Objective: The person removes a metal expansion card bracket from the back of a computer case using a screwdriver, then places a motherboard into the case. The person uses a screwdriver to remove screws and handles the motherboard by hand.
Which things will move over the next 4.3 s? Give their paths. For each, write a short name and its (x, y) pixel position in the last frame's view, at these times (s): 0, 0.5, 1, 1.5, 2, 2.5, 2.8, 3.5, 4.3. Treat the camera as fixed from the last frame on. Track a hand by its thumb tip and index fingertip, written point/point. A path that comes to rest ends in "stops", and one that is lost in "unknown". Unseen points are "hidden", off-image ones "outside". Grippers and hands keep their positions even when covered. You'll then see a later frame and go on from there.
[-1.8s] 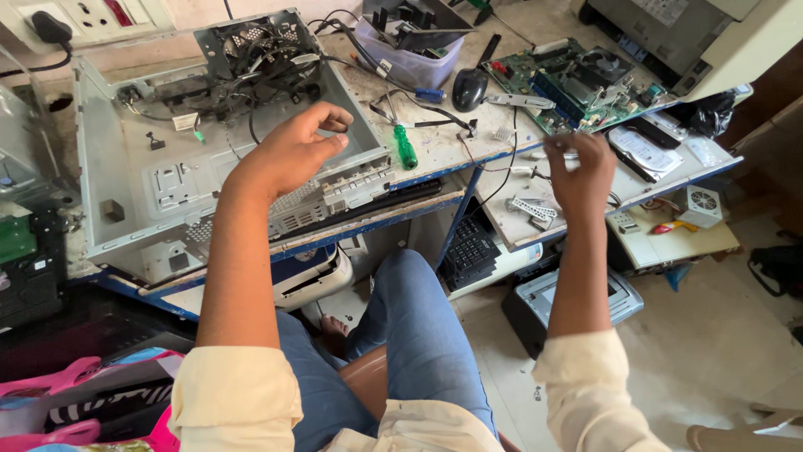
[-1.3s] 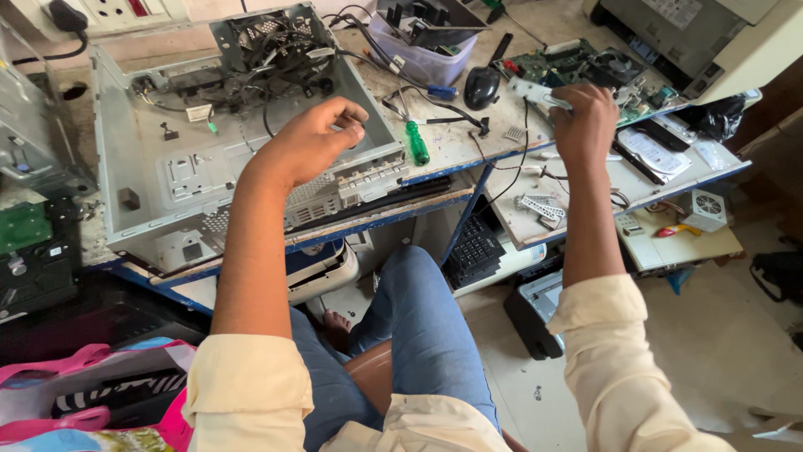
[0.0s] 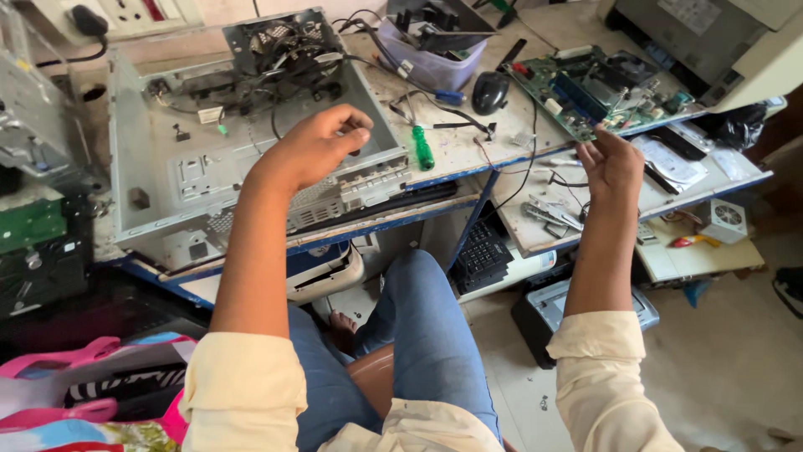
green motherboard with fan: (597, 88) (601, 91) (603, 77) (358, 158) (331, 173) (326, 177) (334, 175) (334, 158) (330, 153)
small silver heatsink: (522, 139) (522, 139) (522, 139) (522, 139) (522, 139) (522, 139) (531, 139) (273, 227) (271, 228)
left hand: (368, 138)/(369, 132) (369, 134)/(369, 128) (348, 109)/(353, 113) (211, 81)/(204, 69) (223, 112)/(177, 80) (223, 112)/(176, 82) (223, 108)/(171, 80) (226, 109)/(179, 80) (225, 105)/(179, 76)
right hand: (604, 130)/(600, 130) (601, 111)/(604, 114) (616, 150)/(623, 141) (460, 189)/(435, 158) (431, 192)/(419, 188) (532, 139)/(535, 127) (515, 137)/(517, 123) (265, 251)/(235, 229) (264, 248)/(252, 238)

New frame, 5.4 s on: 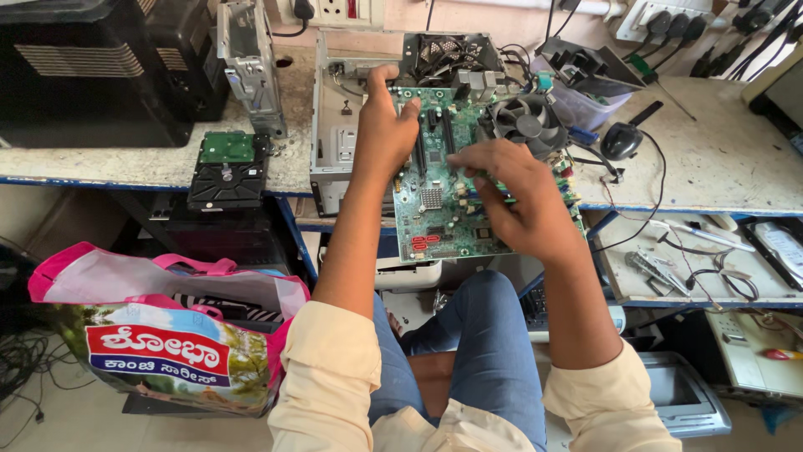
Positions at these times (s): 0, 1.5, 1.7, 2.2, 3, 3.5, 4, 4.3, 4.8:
right hand: (474, 191)/(453, 164) (458, 259)/(418, 209) (457, 255)/(417, 209) (456, 254)/(419, 209) (458, 256)/(430, 199) (457, 260)/(426, 202) (457, 258)/(426, 201) (456, 257)/(421, 205) (456, 259)/(413, 213)

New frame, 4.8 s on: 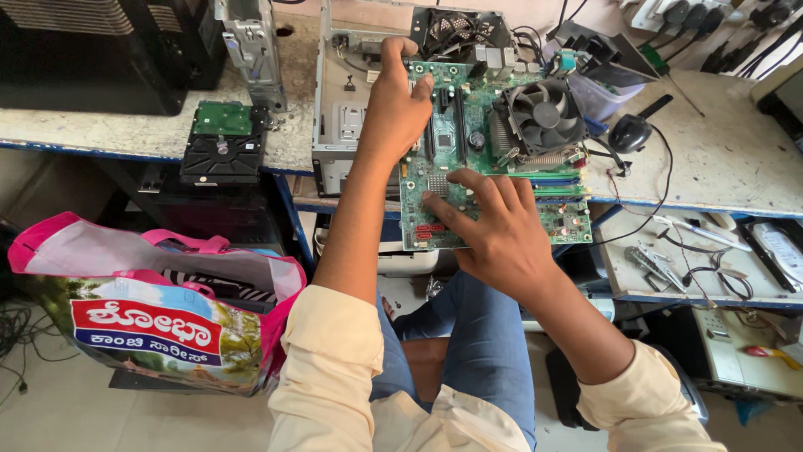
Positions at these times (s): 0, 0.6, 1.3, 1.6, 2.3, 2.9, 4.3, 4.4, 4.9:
right hand: (465, 248)/(425, 198) (462, 252)/(424, 203) (469, 246)/(432, 202) (467, 249)/(428, 200) (470, 246)/(432, 202) (464, 245)/(428, 199) (463, 246)/(434, 203) (465, 277)/(463, 199) (488, 171)/(578, 94)

